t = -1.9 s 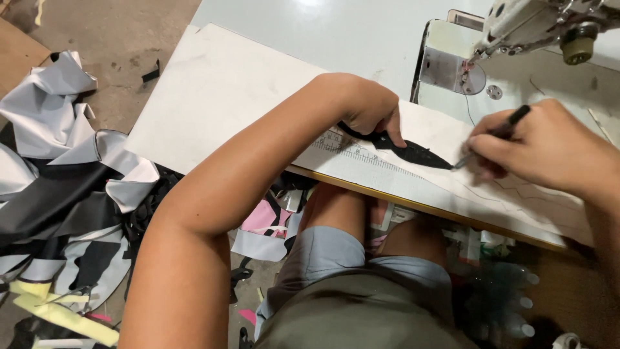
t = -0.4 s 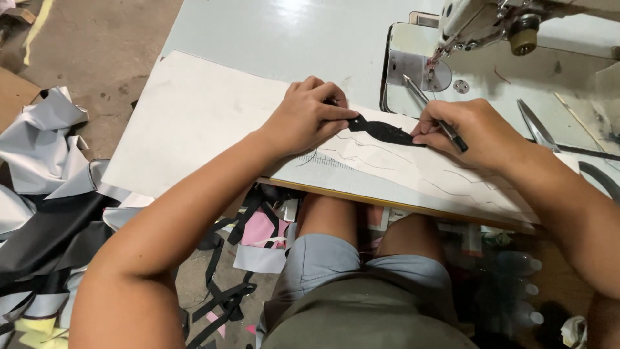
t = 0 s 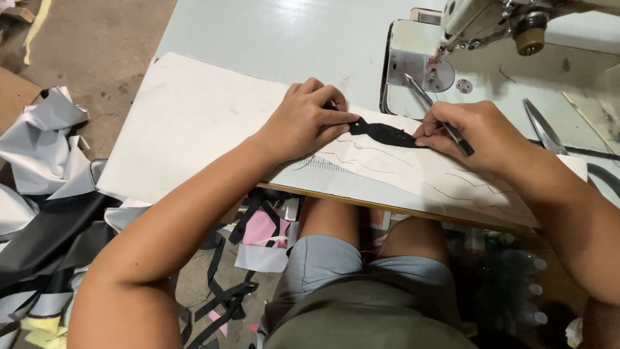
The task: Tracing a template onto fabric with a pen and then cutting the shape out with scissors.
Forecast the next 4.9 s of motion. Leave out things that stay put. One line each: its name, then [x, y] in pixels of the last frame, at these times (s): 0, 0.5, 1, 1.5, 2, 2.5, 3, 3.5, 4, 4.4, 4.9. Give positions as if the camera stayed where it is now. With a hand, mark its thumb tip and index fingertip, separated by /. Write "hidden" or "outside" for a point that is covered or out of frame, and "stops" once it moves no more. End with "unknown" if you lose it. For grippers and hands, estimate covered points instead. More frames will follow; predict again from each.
black bow-shaped template: [359, 126] [356, 125] [352, 128] [352, 128] [352, 127] [352, 127] [356, 127] [324, 115] [337, 120] [354, 127] [356, 125]
black pen: [440, 115] [439, 116] [399, 78] [356, 59] [394, 79] [395, 87] [490, 124] [343, 114] [358, 105] [389, 108] [409, 109]
left hand: [349, 127]/[358, 118] [379, 167]/[370, 122] [382, 168]/[367, 131] [381, 166]/[367, 129] [379, 165]/[368, 128] [376, 166]/[370, 130] [369, 152]/[368, 133] [328, 112]/[351, 113] [339, 114]/[343, 113] [338, 115]/[364, 127] [334, 110]/[372, 129]
right hand: [421, 141]/[424, 136] [420, 143]/[433, 140] [392, 63]/[372, 68] [334, 64]/[344, 88] [371, 79]/[383, 109] [371, 81]/[374, 107] [458, 113]/[465, 147] [330, 123]/[324, 120] [343, 113]/[340, 125] [372, 114]/[368, 132] [393, 115]/[389, 129]

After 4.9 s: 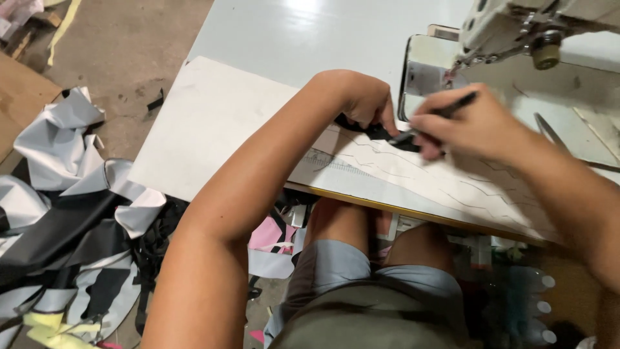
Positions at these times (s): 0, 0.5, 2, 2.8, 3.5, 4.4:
black bow-shaped template: [379, 132] [383, 134] outside [613, 149] [613, 149] hidden
black pen: [434, 117] [513, 131] hidden outside hidden hidden
white and red fabric sheet: [334, 142] [334, 142] [320, 126] [345, 120] [383, 109] [275, 165]
scissors with maroon and grey handles: [552, 136] [552, 136] [552, 136] outside [599, 203] [409, 211]
left hand: [357, 117]/[392, 136] [357, 119]/[393, 139] [194, 53]/[186, 49] unknown
right hand: [417, 122]/[413, 135] [483, 134]/[470, 141] outside [576, 215]/[586, 193] [579, 214]/[598, 191] [460, 161]/[457, 174]

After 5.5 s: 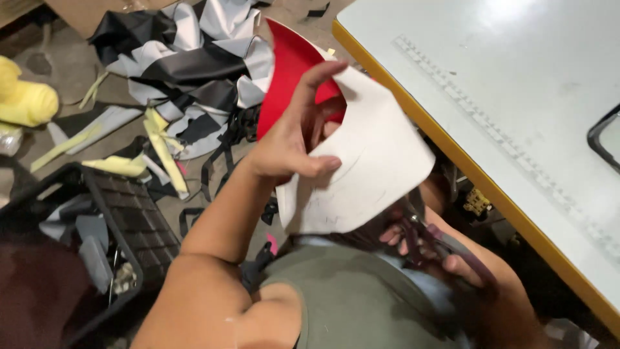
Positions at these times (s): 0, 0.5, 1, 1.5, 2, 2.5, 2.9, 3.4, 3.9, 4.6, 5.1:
white and red fabric sheet: [354, 150] [429, 222] [405, 227] [384, 186] [565, 164] [484, 105] [527, 124] [500, 124] [503, 133] [518, 147] [532, 126]
scissors with maroon and grey handles: [424, 233] [479, 263] [447, 252] [440, 188] [498, 229] [563, 275] [484, 281] [481, 264] [488, 261] [502, 257] [494, 265]
left hand: [341, 160]/[342, 65] [414, 233]/[434, 141] [396, 240]/[425, 132] [375, 179]/[322, 90] [399, 253]/[411, 207] [447, 194]/[474, 165] [506, 194]/[500, 120] [487, 200]/[481, 129] [493, 222]/[509, 153] [477, 240]/[520, 164] [495, 211]/[537, 130]
right hand: [446, 253]/[405, 210] [534, 318]/[449, 260] [483, 296]/[427, 262] [417, 232]/[420, 170] outside [559, 291]/[554, 251] [478, 310]/[476, 251] [464, 293]/[466, 240] [476, 282]/[463, 271] [493, 285]/[473, 251] [483, 294]/[476, 254]

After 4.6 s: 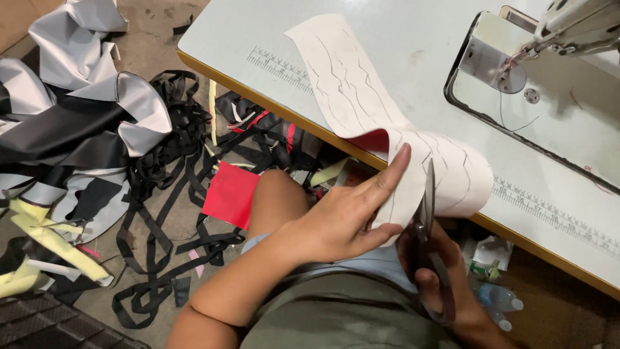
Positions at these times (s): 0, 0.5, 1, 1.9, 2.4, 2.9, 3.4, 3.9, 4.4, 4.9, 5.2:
white and red fabric sheet: [397, 134] [397, 118] [410, 110] [429, 136] [418, 139] [434, 119] [428, 141] [404, 114] [414, 140] [411, 133] [418, 139]
scissors with maroon and grey handles: [424, 233] [422, 238] [425, 238] [426, 236] [426, 236] [425, 234] [427, 244] [417, 244] [417, 240] [423, 234] [424, 235]
left hand: [398, 231]/[404, 151] [399, 208]/[402, 122] [397, 180]/[402, 113] [410, 187]/[407, 127] [402, 198]/[421, 133] [419, 207]/[412, 122] [404, 215]/[417, 127] [381, 183]/[393, 107] [393, 195]/[402, 111] [392, 193]/[399, 118] [398, 206]/[413, 131]
right hand: [424, 276]/[400, 237] [421, 279]/[405, 235] [427, 283]/[401, 241] [431, 283]/[398, 217] [438, 290]/[405, 239] [443, 293]/[392, 220] [433, 292]/[401, 236] [420, 292]/[395, 239] [423, 289]/[393, 237] [425, 285]/[395, 257] [424, 280]/[393, 243]

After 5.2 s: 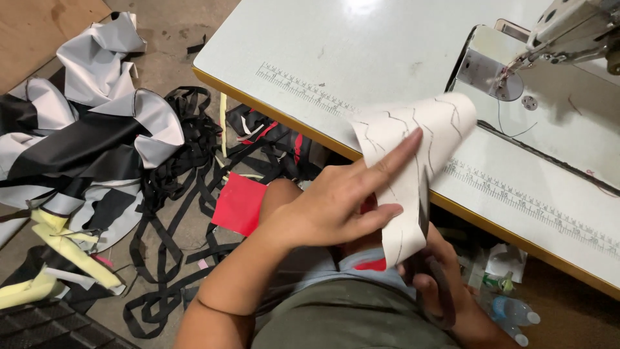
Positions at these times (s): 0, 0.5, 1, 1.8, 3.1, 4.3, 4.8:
white and red fabric sheet: [415, 145] [425, 148] [425, 142] [410, 131] [440, 139] [435, 100] [436, 103]
scissors with maroon and grey handles: [424, 238] [420, 239] [419, 242] [428, 235] [422, 234] [487, 46] [475, 48]
narrow white and red fabric strip: hidden hidden hidden hidden hidden [417, 112] [408, 102]
left hand: [398, 210]/[409, 137] [396, 205]/[410, 128] [384, 216]/[422, 141] [413, 190]/[391, 148] [403, 187]/[404, 132] outside [436, 31]/outside
right hand: [423, 280]/[395, 247] [424, 285]/[400, 234] [423, 287]/[397, 238] [436, 280]/[392, 235] [436, 284]/[394, 225] [491, 44]/[460, 59] [471, 51]/[458, 62]

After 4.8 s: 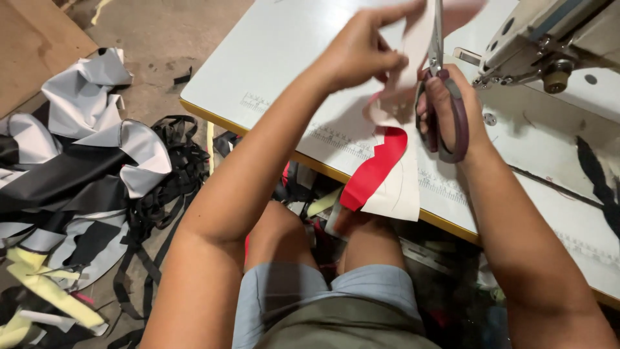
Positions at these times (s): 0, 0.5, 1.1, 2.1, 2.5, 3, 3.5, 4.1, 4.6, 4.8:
white and red fabric sheet: [404, 121] [381, 132] stops
scissors with maroon and grey handles: [436, 73] [418, 95] [434, 95] [355, 243] [369, 239] [375, 239] [380, 237] [381, 239] [389, 239] [391, 244]
narrow white and red fabric strip: [383, 121] [387, 100] [384, 120] [255, 148] [309, 171] [319, 147] [350, 161] [354, 164] [366, 169] [372, 170]
left hand: [401, 58]/[426, 6] [394, 76]/outside [384, 96]/[358, 23] [292, 161]/[263, 116] [328, 193]/[311, 144] [344, 209]/[327, 147] [352, 222]/[355, 150] [349, 183]/[356, 155] [366, 191]/[357, 145] [374, 187]/[356, 147]
right hand: [432, 75]/[423, 84] [394, 128]/[403, 99] [403, 132]/[408, 95] [359, 281]/[338, 236] [368, 282]/[351, 236] [378, 283]/[358, 233] [381, 276]/[367, 248] [381, 277]/[365, 240] [386, 266]/[366, 231] [392, 264]/[370, 225]

